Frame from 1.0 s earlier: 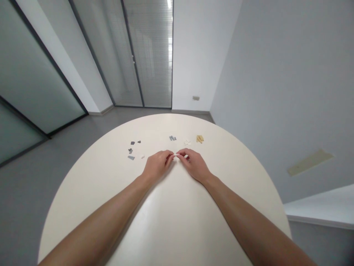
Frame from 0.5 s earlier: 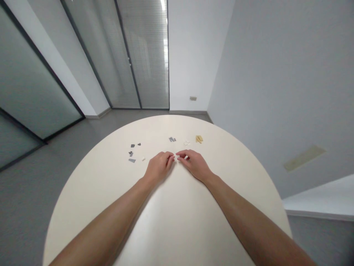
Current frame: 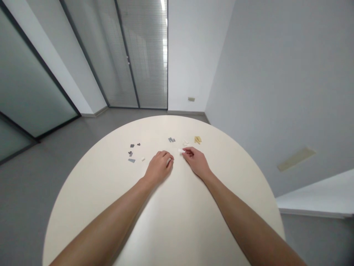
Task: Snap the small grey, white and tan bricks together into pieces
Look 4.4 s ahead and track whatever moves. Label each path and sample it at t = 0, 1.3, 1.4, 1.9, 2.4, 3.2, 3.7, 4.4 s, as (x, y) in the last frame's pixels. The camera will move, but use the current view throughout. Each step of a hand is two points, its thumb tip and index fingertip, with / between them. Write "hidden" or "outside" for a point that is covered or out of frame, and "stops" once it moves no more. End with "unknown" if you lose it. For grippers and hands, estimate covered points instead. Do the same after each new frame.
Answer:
white brick: (181, 151) (185, 144) hidden hidden hidden hidden hidden hidden
dark grey square plate: (132, 146) (132, 146) (132, 146) hidden hidden (168, 156) (169, 155) (171, 153)
left hand: (172, 160)/(174, 160) (172, 159)/(174, 160) (170, 158)/(171, 158) (144, 147)/(138, 143) (148, 150)/(146, 152) (167, 157)/(169, 157) stops
right hand: (183, 153)/(183, 150) (186, 145)/(186, 144) (186, 146)/(185, 145) (187, 146)/(185, 145) (187, 146)/(185, 145) (171, 158)/(170, 157) (173, 156)/(169, 156) (173, 155)/(171, 154)

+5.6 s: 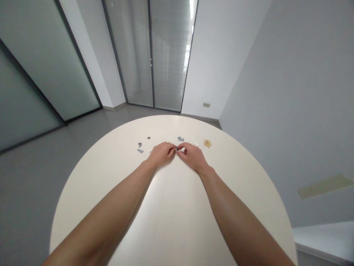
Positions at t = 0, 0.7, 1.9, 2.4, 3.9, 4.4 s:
dark grey square plate: (177, 149) (173, 148) hidden (171, 138) stops
small dark grey brick: (149, 137) (149, 137) (149, 137) hidden hidden (177, 150)
left hand: (175, 149)/(177, 151) (175, 148)/(175, 149) (174, 151)/(175, 138) (169, 145)/(161, 135) (173, 151)/(175, 151) (174, 150)/(177, 151)

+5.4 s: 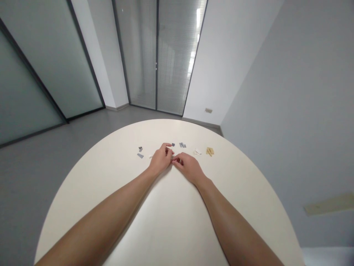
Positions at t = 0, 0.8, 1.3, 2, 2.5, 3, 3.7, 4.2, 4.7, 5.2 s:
small dark grey brick: (173, 155) (180, 159) (178, 157) hidden hidden (172, 147) stops
small white brick: (150, 157) (150, 157) (150, 157) (150, 157) (150, 157) hidden hidden hidden (175, 155) (176, 153)
left hand: (170, 150)/(172, 146) (179, 162)/(178, 165) (177, 161)/(178, 159) (172, 156)/(173, 159) (175, 158)/(174, 152) (173, 157)/(167, 148) (181, 166)/(184, 150) (176, 165)/(180, 148) (174, 157)/(176, 156) (174, 155)/(176, 154)
right hand: (174, 162)/(173, 162) (181, 153)/(179, 154) (181, 152)/(179, 152) (179, 157)/(176, 156) (179, 158)/(176, 156) (179, 158)/(176, 156) (182, 163)/(177, 160) (179, 162)/(175, 162) (177, 157)/(174, 158) (177, 155)/(175, 155)

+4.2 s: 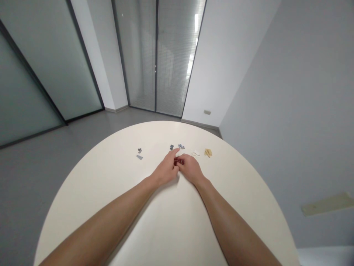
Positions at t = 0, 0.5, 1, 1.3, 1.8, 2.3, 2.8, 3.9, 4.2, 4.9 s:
small white brick: hidden (174, 157) (175, 155) (176, 154) (178, 154) (190, 152) hidden hidden hidden hidden
long light grey plate: (139, 157) (139, 157) (139, 157) (139, 157) (139, 157) (139, 157) (147, 155) (169, 159) (174, 160) (175, 159)
left hand: (175, 166)/(179, 149) (173, 158)/(175, 158) (173, 156)/(175, 155) (173, 155)/(175, 155) (173, 155)/(175, 156) (170, 158)/(165, 157) (174, 161)/(170, 159) (169, 161)/(176, 156) (171, 163)/(179, 159) (173, 160)/(174, 160)
right hand: (178, 163)/(175, 163) (176, 158)/(173, 159) (176, 156)/(175, 156) (177, 155)/(175, 155) (178, 154)/(177, 154) (192, 153)/(191, 152) (194, 153)/(193, 153) (178, 160)/(176, 156) (176, 162)/(174, 159) (177, 161)/(176, 160)

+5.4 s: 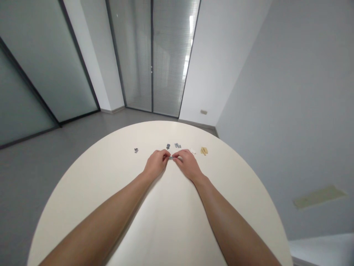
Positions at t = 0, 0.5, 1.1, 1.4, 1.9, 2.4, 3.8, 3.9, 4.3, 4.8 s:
long light grey plate: (171, 157) (175, 155) (178, 150) (178, 149) stops
small grey brick: (136, 151) (136, 151) (136, 151) (136, 151) (136, 151) hidden (169, 155) stops
left hand: (167, 157)/(171, 158) (167, 155)/(169, 156) (166, 158)/(168, 159) (166, 157)/(168, 159) (166, 156)/(168, 157) (151, 152)/(147, 146) (166, 157)/(174, 151) (167, 157)/(174, 151) (168, 156)/(171, 153) (169, 155)/(171, 153)
right hand: (175, 158)/(172, 157) (177, 157)/(174, 155) (179, 153)/(177, 153) (179, 145)/(179, 145) (179, 145)/(180, 146) (177, 147)/(179, 146) (172, 158)/(170, 156) stops

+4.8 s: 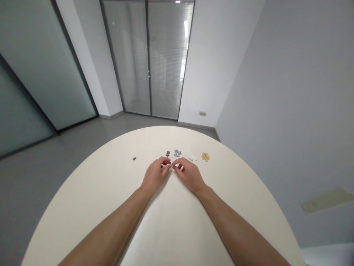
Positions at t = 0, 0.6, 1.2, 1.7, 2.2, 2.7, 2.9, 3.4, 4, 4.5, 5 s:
small grey brick: (172, 166) (172, 165) (174, 166) (178, 156) stops
dark grey corner brick: (134, 159) (134, 159) (134, 159) (134, 159) (134, 159) (134, 159) (134, 159) (151, 162) (171, 167) stops
left hand: (169, 165)/(171, 162) (170, 166)/(173, 166) (166, 167)/(169, 169) (166, 168)/(169, 170) (166, 168)/(169, 170) (166, 168)/(168, 169) (161, 165)/(163, 163) (136, 160)/(137, 156) (167, 171)/(174, 167) (166, 169)/(172, 162) (166, 168)/(169, 161)
right hand: (175, 167)/(172, 166) (174, 167)/(173, 166) (176, 168)/(175, 168) (181, 154)/(180, 156) (179, 155)/(177, 156) (181, 163)/(178, 164) (179, 167)/(177, 167) (179, 166)/(177, 166) (175, 169)/(172, 169) (173, 169)/(170, 170) (174, 166)/(171, 167)

